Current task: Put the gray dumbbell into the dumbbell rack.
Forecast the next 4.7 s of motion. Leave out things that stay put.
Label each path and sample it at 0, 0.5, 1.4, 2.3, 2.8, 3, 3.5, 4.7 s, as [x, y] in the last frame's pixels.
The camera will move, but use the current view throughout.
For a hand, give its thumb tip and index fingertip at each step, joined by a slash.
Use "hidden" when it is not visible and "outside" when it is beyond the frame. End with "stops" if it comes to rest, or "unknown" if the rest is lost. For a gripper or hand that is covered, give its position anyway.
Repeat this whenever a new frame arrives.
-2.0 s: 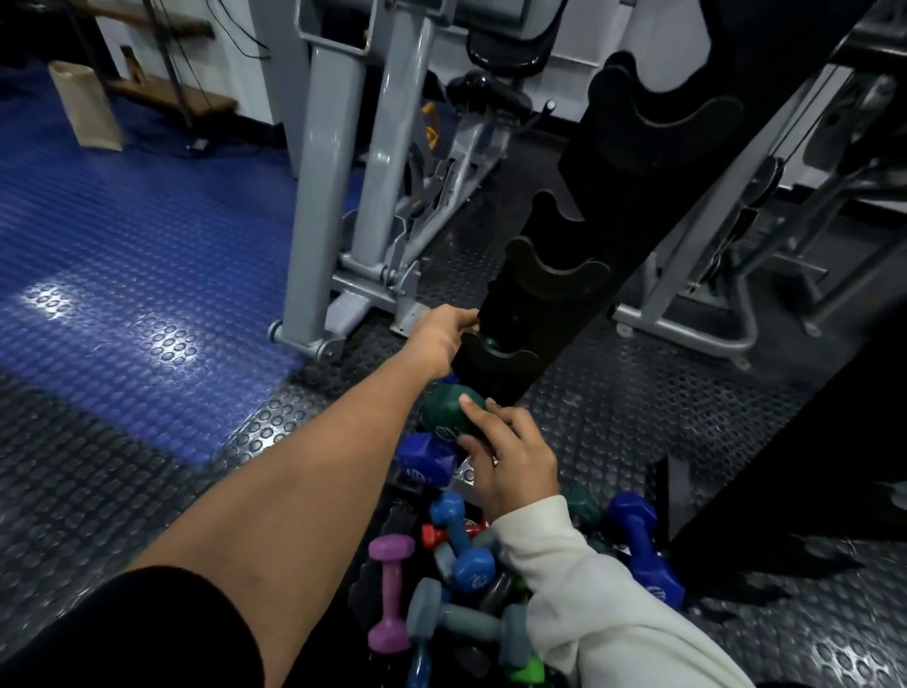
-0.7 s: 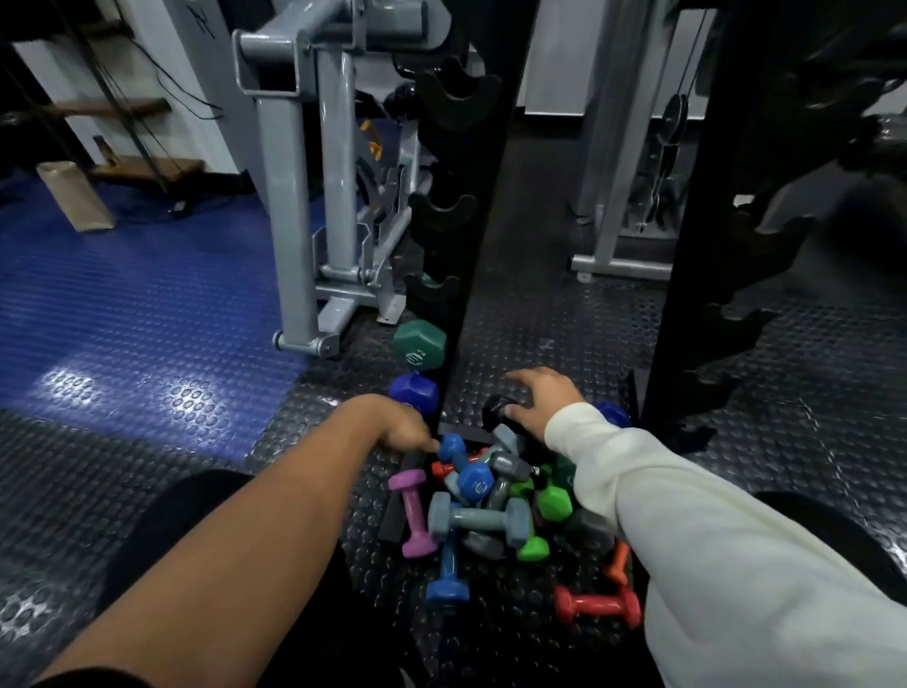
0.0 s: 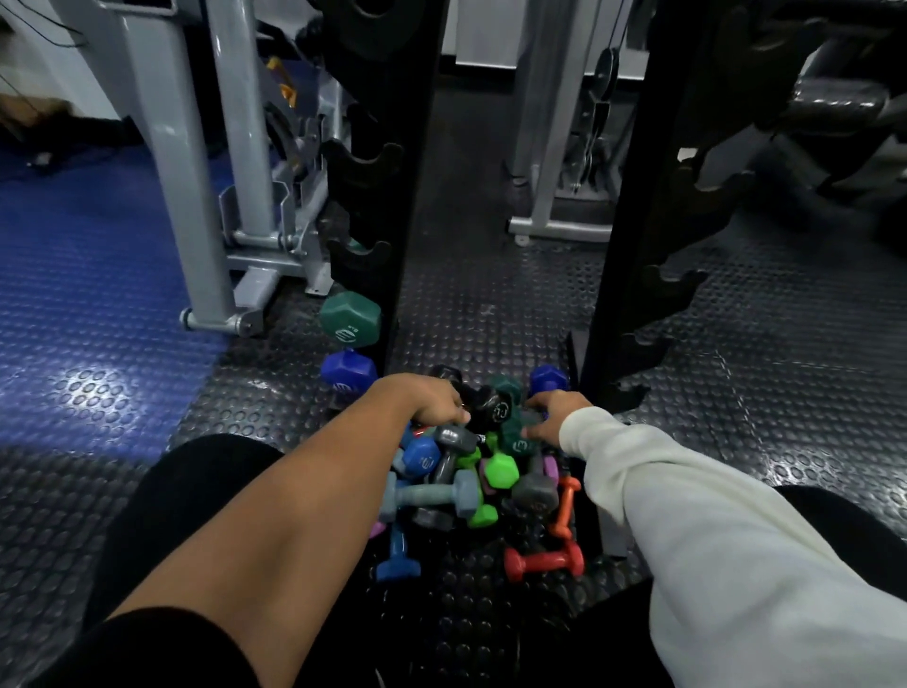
gray dumbbell: [445, 471] [445, 471] [445, 471] [443, 466] [444, 473] [446, 473] [456, 474] [374, 294]
light blue dumbbell: [428, 495] [428, 495] [420, 505] [397, 516] stops
left hand: [466, 415]/[455, 405] [423, 438]/[412, 409] [391, 496]/[389, 472] [423, 485]/[418, 476] [436, 514]/[428, 509] [452, 513]/[431, 502] [470, 501]/[437, 493] [335, 322]/[298, 263]
right hand: [523, 434]/[529, 404] [479, 448]/[484, 424] [417, 521]/[445, 502] [455, 455]/[466, 433] [432, 437]/[442, 419] [441, 442]/[444, 431] [468, 452]/[454, 413] [406, 315]/[429, 266]

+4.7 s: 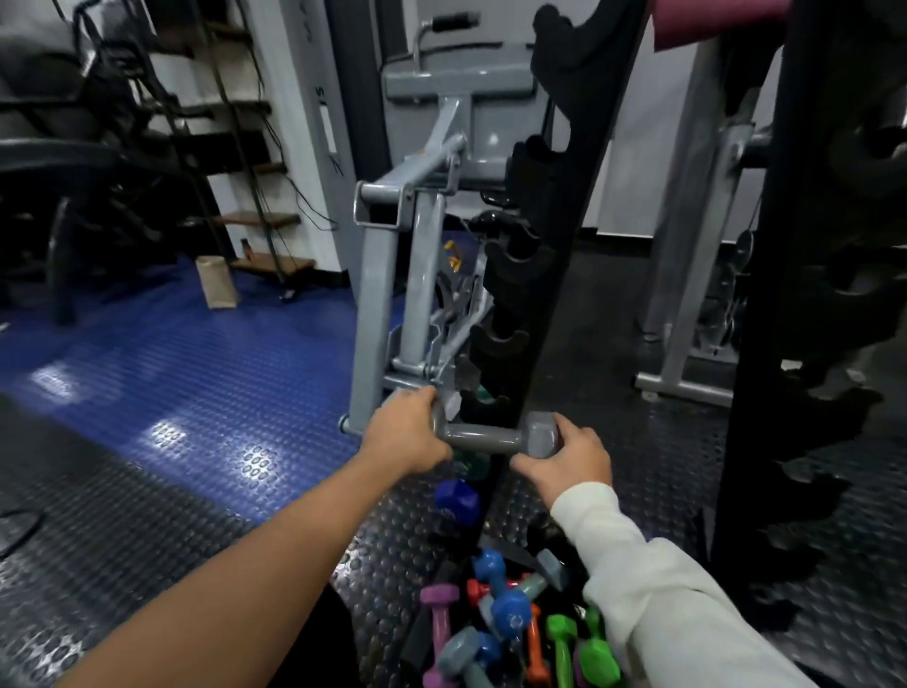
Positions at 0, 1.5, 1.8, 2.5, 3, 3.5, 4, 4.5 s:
gray dumbbell: [489, 437] [463, 358] [462, 361] [465, 359] [468, 358] [476, 389] [478, 392] [482, 398]
left hand: [455, 455]/[437, 403] [465, 331]/[456, 305] [465, 331]/[459, 309] [461, 319]/[463, 308] [472, 332]/[463, 308] [493, 346]/[500, 333] [486, 350]/[493, 333] [471, 343]/[480, 327]
right hand: [513, 461]/[539, 421] [448, 412]/[494, 383] [462, 413]/[488, 380] [461, 414]/[464, 375] [469, 409]/[465, 372] [473, 413]/[488, 390] [486, 420]/[476, 382] [573, 355]/[561, 358]

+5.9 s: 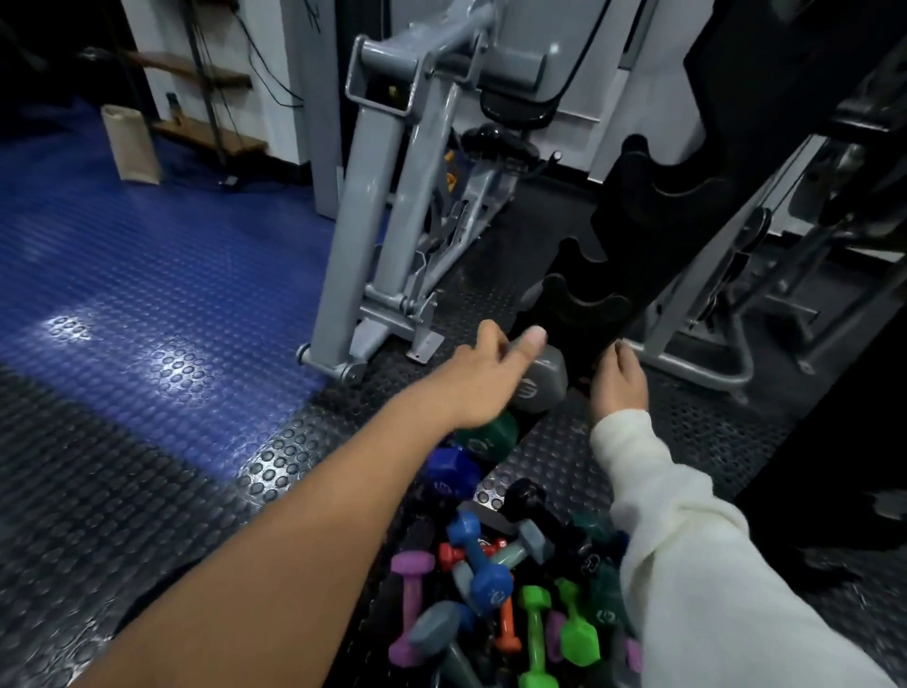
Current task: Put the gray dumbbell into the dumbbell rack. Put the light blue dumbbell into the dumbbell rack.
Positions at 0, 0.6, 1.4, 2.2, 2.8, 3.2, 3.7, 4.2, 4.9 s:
light blue dumbbell: [455, 661] [455, 661] [455, 661] [472, 679] [467, 674] [472, 657] [509, 571] [526, 449] [580, 261]
left hand: [538, 329]/[502, 342] [538, 289]/[547, 298] [481, 355]/[471, 367] [455, 687]/[469, 595] [444, 634]/[456, 602] [437, 634]/[449, 602] [463, 571]/[478, 536] [462, 465]/[481, 385] [518, 251]/[554, 172]
right hand: [602, 333]/[587, 339] [555, 391]/[552, 353] [548, 512]/[551, 469] outside/[500, 683] outside outside/[480, 663] [540, 590]/[554, 564] [560, 499]/[610, 444] [573, 336]/[668, 274]

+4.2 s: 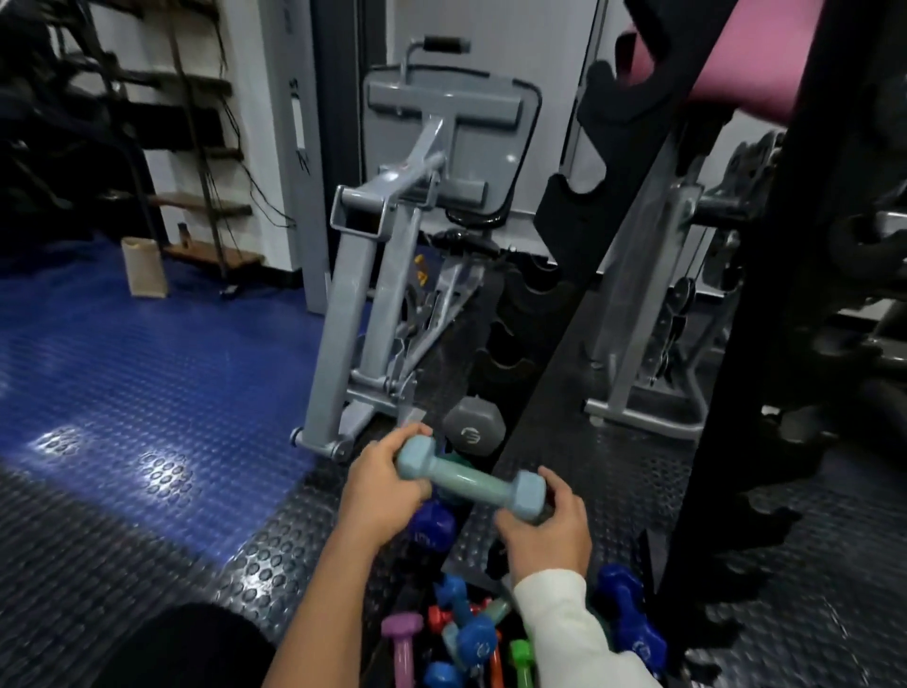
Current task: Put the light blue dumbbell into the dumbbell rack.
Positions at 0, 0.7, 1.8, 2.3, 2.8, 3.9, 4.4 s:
light blue dumbbell: [471, 479] [492, 337] [494, 324] [495, 329] [490, 324] [504, 341] [505, 342]
left hand: [423, 496]/[433, 433] [452, 335]/[470, 282] [478, 293]/[473, 276] [479, 302]/[476, 291] [469, 294]/[469, 282] [505, 320]/[509, 297] [503, 319]/[508, 304]
right hand: [499, 516]/[532, 469] [490, 389]/[541, 343] [495, 388]/[513, 341] [508, 389]/[516, 339] [503, 384]/[514, 335] [505, 375]/[520, 337] [510, 372]/[514, 339]

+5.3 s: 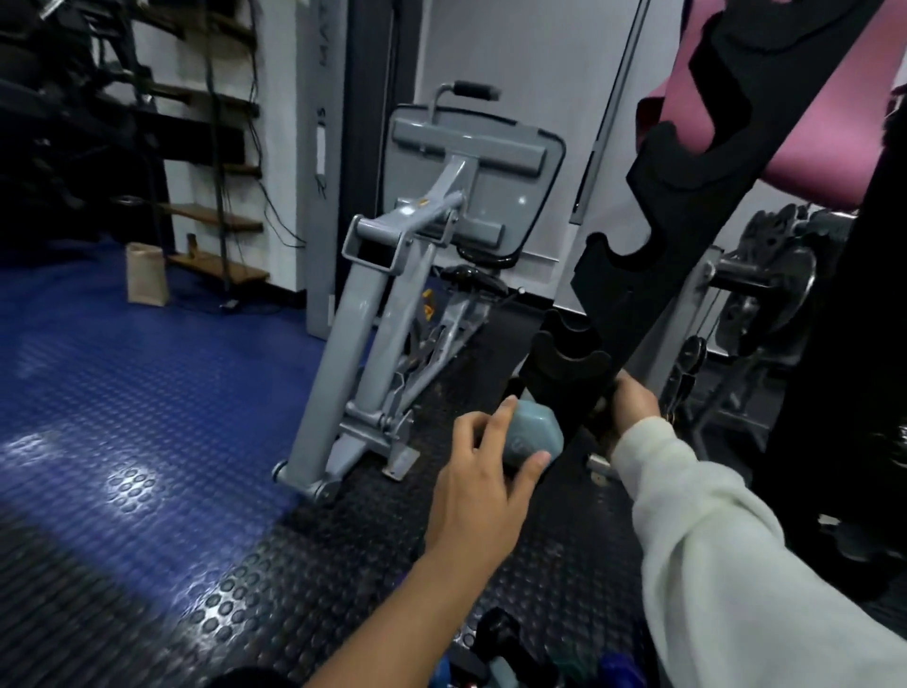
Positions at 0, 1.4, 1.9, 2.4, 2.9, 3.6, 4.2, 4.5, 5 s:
left hand: [542, 450]/[509, 394] [542, 451]/[502, 397] [539, 456]/[510, 392] [530, 446]/[504, 387] [531, 450]/[506, 394] [521, 459]/[498, 390] [497, 535]/[483, 460] [507, 608]/[500, 556] outside
right hand: [598, 363]/[595, 367] [558, 383]/[550, 392] [568, 392]/[547, 398] [607, 370]/[589, 380] [596, 376]/[573, 384] [599, 379]/[578, 401] [591, 559]/[590, 539] [563, 624]/[569, 595] outside

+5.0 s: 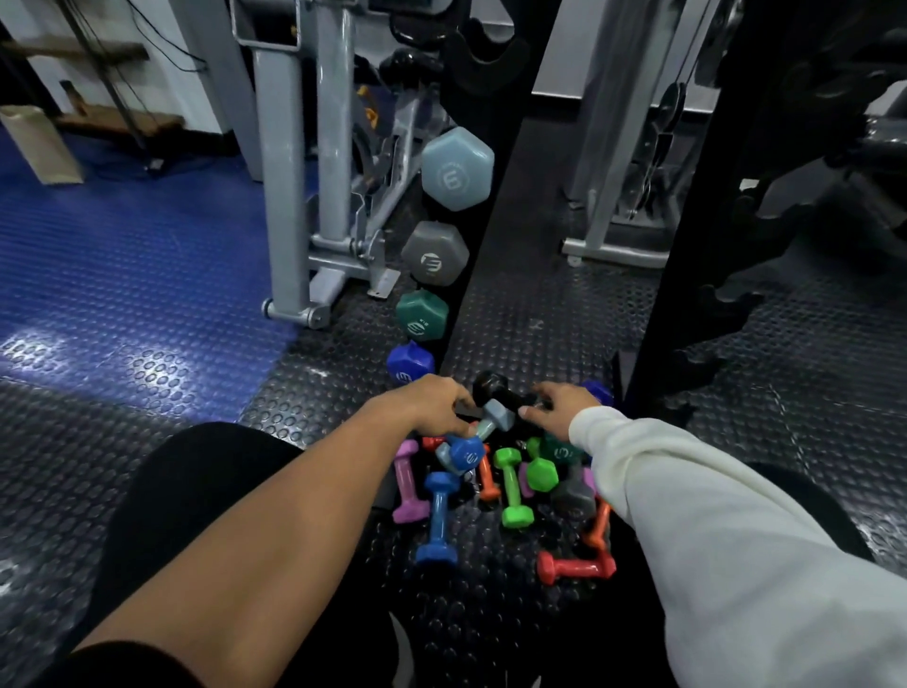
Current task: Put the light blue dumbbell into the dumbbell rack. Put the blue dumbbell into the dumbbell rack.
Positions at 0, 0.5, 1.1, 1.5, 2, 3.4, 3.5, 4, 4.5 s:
blue dumbbell: [462, 450] [462, 450] [462, 450] [455, 436] [453, 435] [503, 345] [503, 314] [473, 54] [449, 44]
left hand: [473, 434]/[471, 402] [477, 449]/[473, 416] [475, 482]/[464, 436] [442, 473]/[435, 445] [433, 473]/[431, 441] [476, 315]/[457, 334] [472, 278]/[451, 300] outside outside
right hand: [520, 411]/[534, 392] [549, 459]/[560, 431] [525, 467]/[532, 467] [455, 447]/[486, 450] [444, 438]/[462, 458] [534, 352]/[547, 326] [538, 321]/[551, 287] [515, 48]/outside [443, 92]/[504, 21]

